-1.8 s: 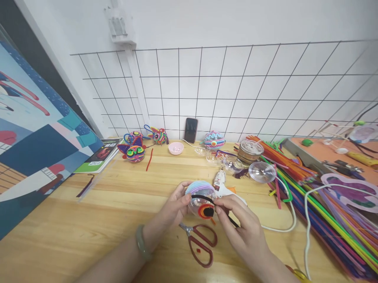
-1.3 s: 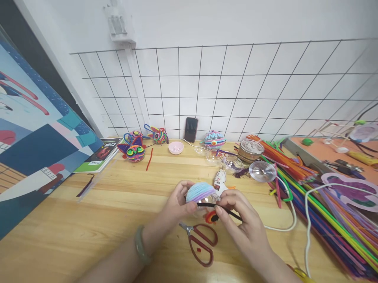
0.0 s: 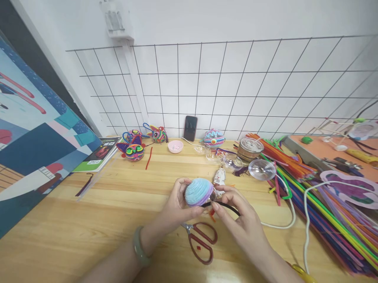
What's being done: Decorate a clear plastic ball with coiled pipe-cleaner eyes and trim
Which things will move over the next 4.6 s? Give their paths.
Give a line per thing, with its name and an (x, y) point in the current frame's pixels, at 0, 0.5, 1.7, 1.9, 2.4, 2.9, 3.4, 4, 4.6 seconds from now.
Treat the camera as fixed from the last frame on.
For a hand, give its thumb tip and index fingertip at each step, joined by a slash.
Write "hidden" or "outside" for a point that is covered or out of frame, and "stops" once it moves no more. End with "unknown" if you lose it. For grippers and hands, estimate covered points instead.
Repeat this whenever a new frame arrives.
black pipe cleaner: (221, 204) (220, 200) (218, 201) (218, 201) (215, 199) (214, 201) (213, 202) (212, 199) (212, 198)
left hand: (202, 211)/(193, 185) (199, 207)/(196, 182) (194, 198)/(201, 187) (193, 198)/(201, 187) (191, 194)/(204, 191) (190, 196)/(202, 190) (190, 197)/(201, 188) stops
right hand: (216, 204)/(222, 210) (219, 202)/(217, 203) (219, 200)/(216, 205) (220, 200)/(216, 206) (221, 203)/(218, 206) (220, 208)/(215, 204) (220, 211)/(213, 204) (220, 211)/(211, 202) (220, 212)/(210, 201)

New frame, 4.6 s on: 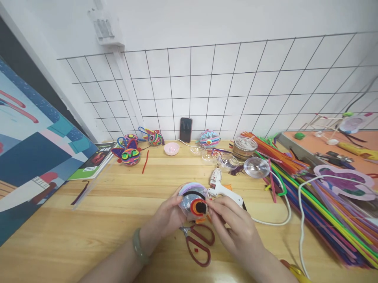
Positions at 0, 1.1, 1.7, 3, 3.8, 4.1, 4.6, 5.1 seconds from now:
clear plastic ball with blue-purple coils and orange eye: (194, 201) (192, 198) (193, 199) (185, 190) (182, 185) stops
black pipe cleaner: (206, 200) (211, 208) (211, 206) (255, 196) stops
white hot glue gun: (218, 186) (218, 186) (218, 186) (218, 187) (241, 172) (250, 177) (218, 211) (218, 207)
left hand: (185, 197)/(196, 187) (183, 193)/(197, 190) (183, 193)/(197, 191) (178, 187)/(183, 178) (185, 193)/(178, 173) (187, 192)/(176, 172) (188, 194)/(178, 175) (187, 193)/(178, 174)
right hand: (214, 213)/(203, 202) (212, 210)/(204, 202) (209, 210)/(205, 202) (240, 195)/(236, 183) (239, 188)/(236, 183) (247, 188)/(238, 187) (217, 225)/(209, 214) (219, 223)/(212, 219)

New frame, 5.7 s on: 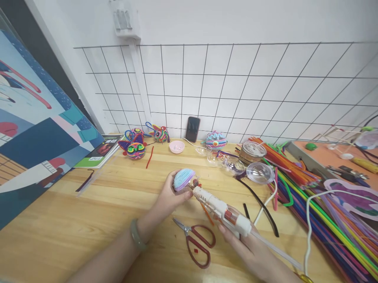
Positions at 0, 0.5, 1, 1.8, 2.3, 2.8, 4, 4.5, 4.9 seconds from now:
clear plastic ball with blue-purple coils and orange eye: (185, 182) (186, 182) (186, 182) (186, 182) (185, 182) (180, 177) (192, 190) (193, 194) (197, 196)
black pipe cleaner: (262, 203) (262, 203) (262, 203) (262, 203) (262, 203) (262, 203) (247, 182) (222, 210) (221, 211)
white hot glue gun: (222, 211) (223, 211) (223, 210) (224, 210) (235, 204) (225, 198) (218, 191) stops
left hand: (192, 194)/(183, 172) (192, 193)/(183, 171) (192, 193)/(183, 172) (191, 191)/(182, 171) (190, 189)/(182, 171) (181, 180)/(177, 168) (194, 198)/(188, 175) (200, 207)/(192, 181) (203, 213)/(197, 184)
right hand: (221, 228)/(214, 221) (221, 227)/(215, 223) (221, 227)/(214, 221) (222, 225)/(214, 220) (229, 217)/(223, 208) (232, 204)/(226, 190) (252, 188)/(245, 181) (218, 208)/(214, 207) (215, 208)/(212, 209)

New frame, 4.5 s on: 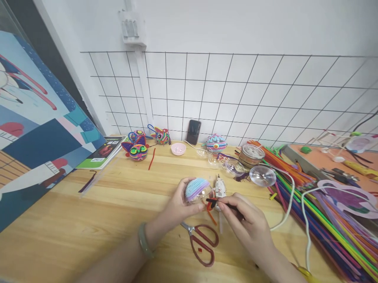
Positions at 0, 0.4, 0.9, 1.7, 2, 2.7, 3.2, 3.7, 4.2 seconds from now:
left hand: (204, 206)/(196, 181) (208, 211)/(200, 184) (209, 212)/(202, 185) (206, 206)/(203, 185) (202, 202)/(202, 185) (200, 198)/(202, 185) stops

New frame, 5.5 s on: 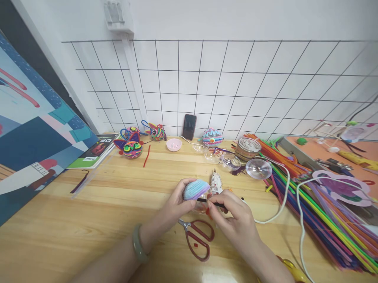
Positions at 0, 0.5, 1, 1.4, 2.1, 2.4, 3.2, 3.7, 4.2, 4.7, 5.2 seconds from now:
right hand: (212, 203)/(209, 205) (212, 204)/(208, 205) (211, 204)/(207, 206) (210, 205)/(207, 206) (209, 205)/(207, 207) (210, 205)/(207, 207) (210, 205)/(207, 207) (211, 205)/(207, 206) (209, 206)/(207, 207) (215, 206)/(209, 202) (223, 203)/(216, 198)

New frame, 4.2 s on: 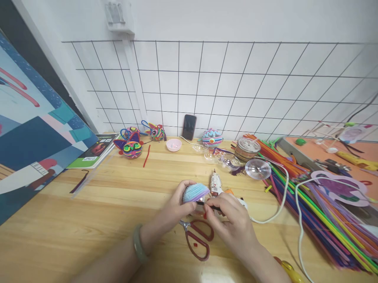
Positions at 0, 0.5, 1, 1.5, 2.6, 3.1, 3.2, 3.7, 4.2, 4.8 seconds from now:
black pipe cleaner: (217, 208) (218, 205) (217, 200) (213, 200) (208, 196) (208, 196) (208, 195) (209, 198) (208, 197) (212, 204)
left hand: (197, 204)/(196, 186) (196, 201)/(195, 185) (192, 198)/(194, 186) (191, 196)/(196, 186) (189, 194)/(195, 184) (189, 194)/(195, 184) (189, 194)/(195, 184) (189, 194)/(195, 184) (188, 194)/(196, 184) (185, 193)/(200, 187)
right hand: (209, 206)/(206, 207) (215, 206)/(209, 202) (222, 203)/(216, 198) (219, 205)/(212, 202) (218, 209)/(207, 196) (216, 207)/(207, 197) (215, 207)/(207, 197) (219, 210)/(206, 197) stops

